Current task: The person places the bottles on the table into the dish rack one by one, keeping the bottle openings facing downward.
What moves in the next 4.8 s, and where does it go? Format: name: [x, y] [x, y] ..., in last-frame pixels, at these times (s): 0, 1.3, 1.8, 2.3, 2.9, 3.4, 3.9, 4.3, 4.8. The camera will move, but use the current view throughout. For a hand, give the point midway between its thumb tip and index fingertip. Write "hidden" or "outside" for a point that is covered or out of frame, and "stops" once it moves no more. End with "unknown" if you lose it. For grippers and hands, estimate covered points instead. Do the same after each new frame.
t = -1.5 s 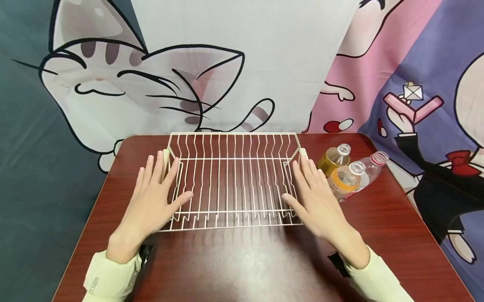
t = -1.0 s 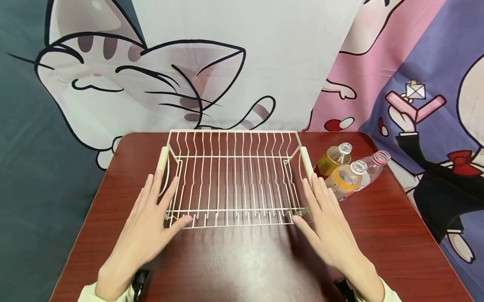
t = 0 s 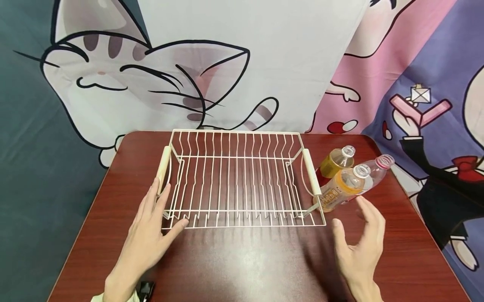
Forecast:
clear bottle with orange label: [343, 185] [343, 185] [341, 185] [341, 186] [350, 190] [344, 191] [324, 196] [312, 203] [295, 216]
right hand: [350, 208] [347, 190] [344, 190] [344, 192] [355, 194] [352, 195] [330, 194] [308, 203] [286, 217]

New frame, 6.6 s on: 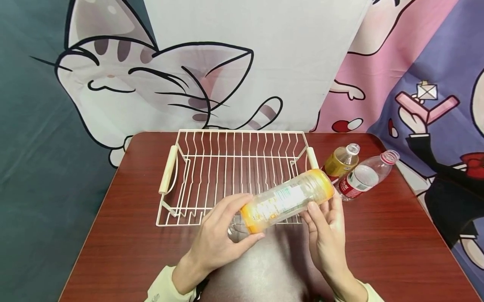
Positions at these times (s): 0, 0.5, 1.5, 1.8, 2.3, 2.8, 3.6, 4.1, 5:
clear bottle with orange label: [282, 204] [282, 203] [284, 176] [279, 154] [239, 132] [214, 125] [211, 141] [212, 146] [213, 146]
left hand: [258, 218] [260, 224] [215, 204] [183, 195] [180, 198] stops
right hand: [315, 190] [310, 181] [305, 143] [298, 114] [249, 91] [219, 88] [211, 108] [213, 114] [215, 115]

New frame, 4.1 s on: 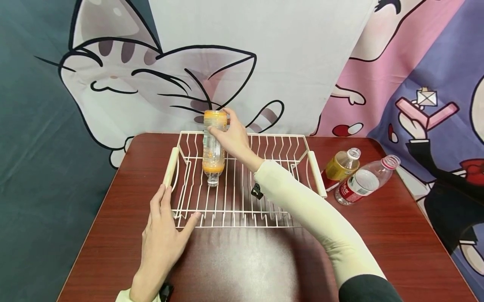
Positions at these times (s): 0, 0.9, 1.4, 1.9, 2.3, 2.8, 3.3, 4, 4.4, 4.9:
right hand: [215, 116] [217, 117] [216, 119] [219, 118] [230, 115] [250, 117] [297, 143] [346, 180] [363, 192] [378, 194]

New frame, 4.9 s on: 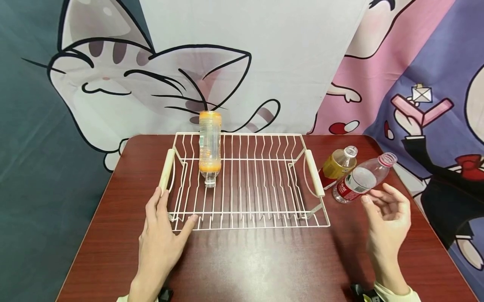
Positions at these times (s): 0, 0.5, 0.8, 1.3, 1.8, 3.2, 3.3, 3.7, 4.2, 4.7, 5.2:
clear water bottle with red label: [364, 178] [364, 178] [364, 178] [364, 178] [369, 182] [372, 186] [371, 186] [370, 187] [352, 192] [313, 209] [304, 218]
left hand: [179, 203] [178, 203] [178, 203] [178, 203] [178, 203] [175, 205] [175, 205] [174, 203] [187, 203] [233, 224] [262, 234]
right hand: [375, 192] [370, 189] [364, 186] [358, 183] [359, 187] [363, 192] [363, 193] [362, 194] [350, 195] [324, 203] [311, 209]

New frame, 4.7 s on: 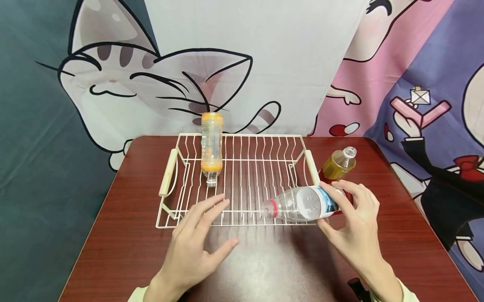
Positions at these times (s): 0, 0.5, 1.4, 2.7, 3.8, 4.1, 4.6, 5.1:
clear water bottle with red label: [306, 204] [296, 211] [285, 220] [280, 208] [279, 191] [281, 164] [269, 136] [255, 133]
left hand: [232, 220] [260, 230] [264, 231] [254, 226] [256, 228] [236, 220] [193, 211] [192, 210]
right hand: [321, 202] [308, 207] [292, 214] [308, 186] [296, 158] [299, 128] [283, 98] [262, 96]

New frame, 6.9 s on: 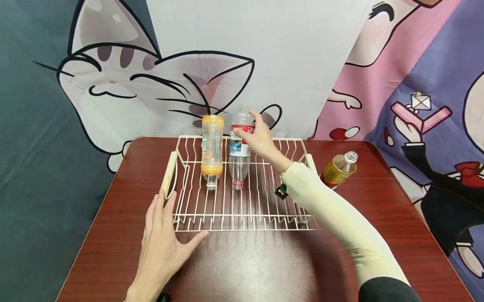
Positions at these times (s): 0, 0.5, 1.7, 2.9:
right hand: [242, 119] [241, 121] [242, 121] [261, 116]

